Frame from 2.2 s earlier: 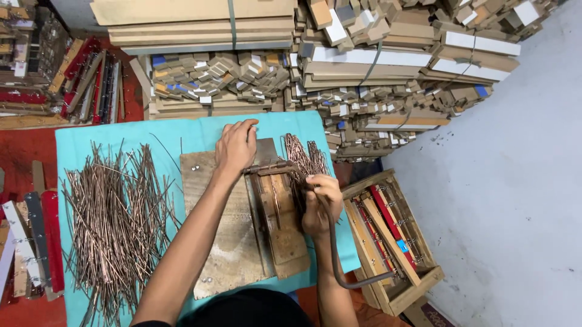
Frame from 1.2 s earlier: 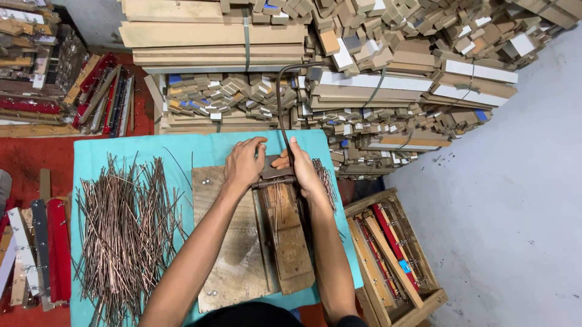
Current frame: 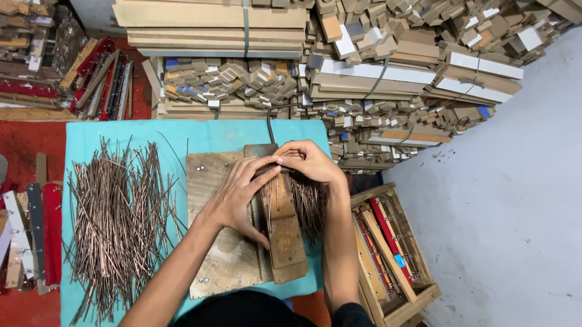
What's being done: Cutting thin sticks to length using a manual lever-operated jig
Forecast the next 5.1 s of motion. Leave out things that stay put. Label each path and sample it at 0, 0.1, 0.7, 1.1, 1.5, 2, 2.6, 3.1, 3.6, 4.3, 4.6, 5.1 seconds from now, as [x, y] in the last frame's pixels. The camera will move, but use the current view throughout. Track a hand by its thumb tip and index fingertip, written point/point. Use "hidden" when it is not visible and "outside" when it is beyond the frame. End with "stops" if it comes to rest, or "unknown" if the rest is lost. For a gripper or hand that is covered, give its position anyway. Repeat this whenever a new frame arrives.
small bunch of thin copper-colored sticks: [271, 193] [272, 193] [274, 172] [304, 129] [339, 164] [316, 173] hidden hidden hidden hidden hidden hidden
left hand: [268, 251]/[282, 166] [270, 246]/[281, 166] [269, 211]/[262, 151] [261, 181]/[250, 143] [261, 182]/[253, 145] [171, 192]/[161, 176] [149, 195]/[128, 168] [146, 194]/[118, 160] [147, 180]/[105, 153] [143, 183]/[129, 153] [148, 180]/[111, 147] [154, 183]/[125, 165]
right hand: [277, 161]/[271, 155] [281, 163]/[273, 156] [279, 147]/[285, 138] [324, 114]/[333, 115] [346, 150]/[358, 144] [317, 166]/[324, 157] [298, 202]/[300, 199] [251, 225]/[254, 222] [255, 221]/[258, 221] stops

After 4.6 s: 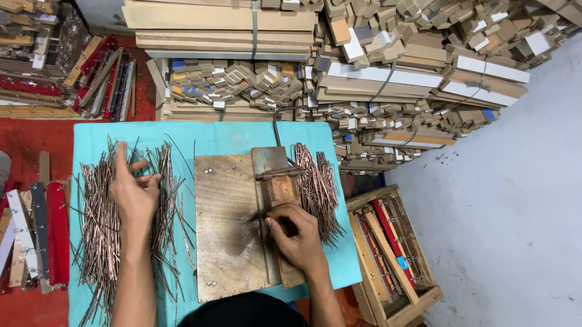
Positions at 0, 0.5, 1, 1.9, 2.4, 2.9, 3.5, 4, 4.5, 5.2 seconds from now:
left hand: [155, 178]/[119, 144] [161, 181]/[132, 163] [156, 180]/[139, 160] [182, 205]/[156, 182] [169, 204]/[155, 176] [163, 199]/[152, 171] [165, 197]/[160, 173] [163, 206]/[154, 174] [161, 212]/[157, 184] [162, 217]/[159, 193]

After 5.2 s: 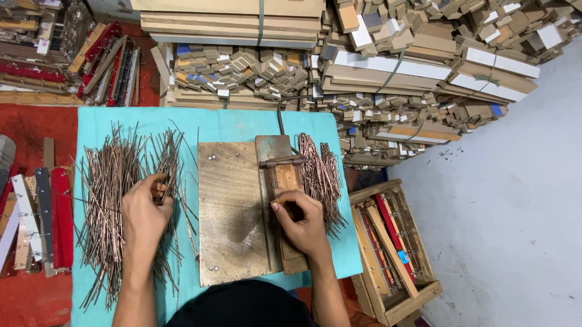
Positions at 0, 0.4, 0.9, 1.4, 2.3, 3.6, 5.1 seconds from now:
small bunch of thin copper-colored sticks: [167, 189] [166, 190] [163, 187] [150, 187] [64, 199] [163, 167] [220, 138]
left hand: [166, 203]/[163, 179] [168, 196]/[163, 185] [170, 191]/[163, 178] [161, 188]/[151, 176] [34, 213]/[12, 204] [174, 177]/[153, 147] [227, 147]/[230, 130]

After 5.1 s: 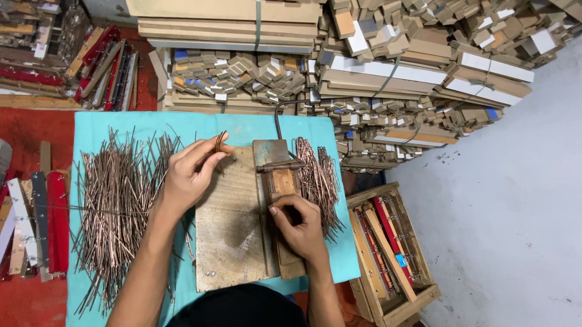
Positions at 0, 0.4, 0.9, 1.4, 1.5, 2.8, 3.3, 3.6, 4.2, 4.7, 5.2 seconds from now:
bent metal lever handle of the jig: [276, 118] [276, 118] [276, 118] [276, 118] [276, 118] [276, 118] [276, 118] [276, 118] [280, 117] [281, 94] [283, 91]
small bunch of thin copper-colored sticks: [218, 144] [231, 154] [221, 136] [211, 120] [213, 105] [284, 136] [281, 148] [283, 159] [285, 158] [283, 158] [285, 199]
left hand: [225, 153]/[229, 136] [230, 160]/[240, 146] [223, 153]/[228, 131] [223, 143]/[221, 114] [228, 128]/[218, 93] [286, 159]/[286, 135] [280, 148]/[280, 132] [281, 161]/[282, 132] [281, 160]/[282, 131] [284, 161]/[282, 132] [284, 148]/[274, 123]
right hand: [271, 206]/[271, 206] [272, 205]/[272, 206] [271, 203]/[275, 199] [266, 206]/[270, 198] [266, 206]/[270, 198] [284, 199]/[285, 194] [311, 150]/[305, 151] [304, 140]/[299, 142] [282, 131]/[287, 142] [273, 119]/[286, 123] [272, 124]/[281, 128]

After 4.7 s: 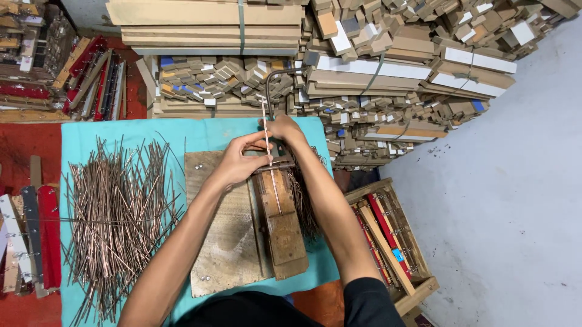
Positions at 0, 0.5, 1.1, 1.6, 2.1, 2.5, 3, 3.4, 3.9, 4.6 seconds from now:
bent metal lever handle of the jig: [268, 95] [270, 93] [290, 68] [343, 219] [331, 249] [345, 224] [299, 95] [283, 82] [266, 112] [265, 121]
small bunch of thin copper-colored sticks: [270, 158] [273, 198] [273, 198] [273, 198] [273, 198] [273, 198] [273, 198] [273, 198] [273, 198] [268, 202]
left hand: [273, 161]/[270, 133] [272, 149]/[261, 124] [268, 146]/[263, 125] [267, 145]/[262, 130] [267, 146]/[263, 131] [266, 146]/[261, 132] [266, 145]/[261, 134] [265, 143]/[261, 134] [263, 141]/[264, 134] [269, 252]/[284, 179]
right hand: [261, 121]/[275, 124] [261, 125]/[271, 130] [279, 82]/[276, 94] [306, 203]/[325, 179] [310, 230]/[325, 221] [329, 183]/[327, 178] [282, 132]/[279, 133] [269, 127]/[273, 137] [268, 131]/[274, 145] [277, 139]/[271, 141]

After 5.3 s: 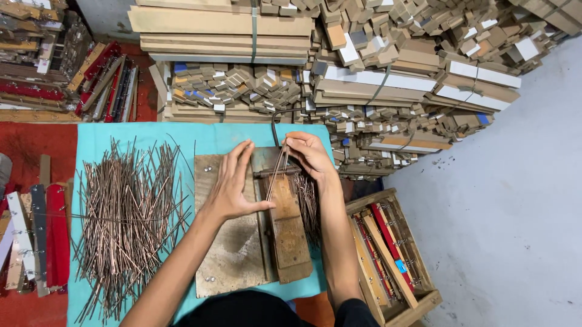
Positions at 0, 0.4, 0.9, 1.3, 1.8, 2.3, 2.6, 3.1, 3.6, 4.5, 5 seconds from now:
small bunch of thin copper-colored sticks: [277, 173] [313, 131] [312, 183] hidden hidden hidden hidden hidden hidden hidden hidden
small bunch of thin copper-colored sticks: hidden hidden hidden hidden hidden [178, 174] [178, 173] [180, 168] [184, 163] [181, 161] [187, 156]
left hand: [275, 211]/[255, 144] [268, 179]/[249, 141] [262, 176]/[246, 142] [185, 183]/[167, 168] [178, 177]/[161, 160] [182, 175]/[174, 151] [180, 173]/[174, 148] [186, 162]/[176, 138] [191, 157]/[184, 132] [183, 158]/[179, 140] [172, 151]/[159, 146]
right hand: [288, 141]/[287, 134] [334, 122]/[339, 117] [310, 176]/[313, 171] [303, 179]/[306, 173] [309, 189]/[310, 183] [305, 195]/[306, 189] [303, 197]/[304, 191] [303, 199]/[303, 194] stops

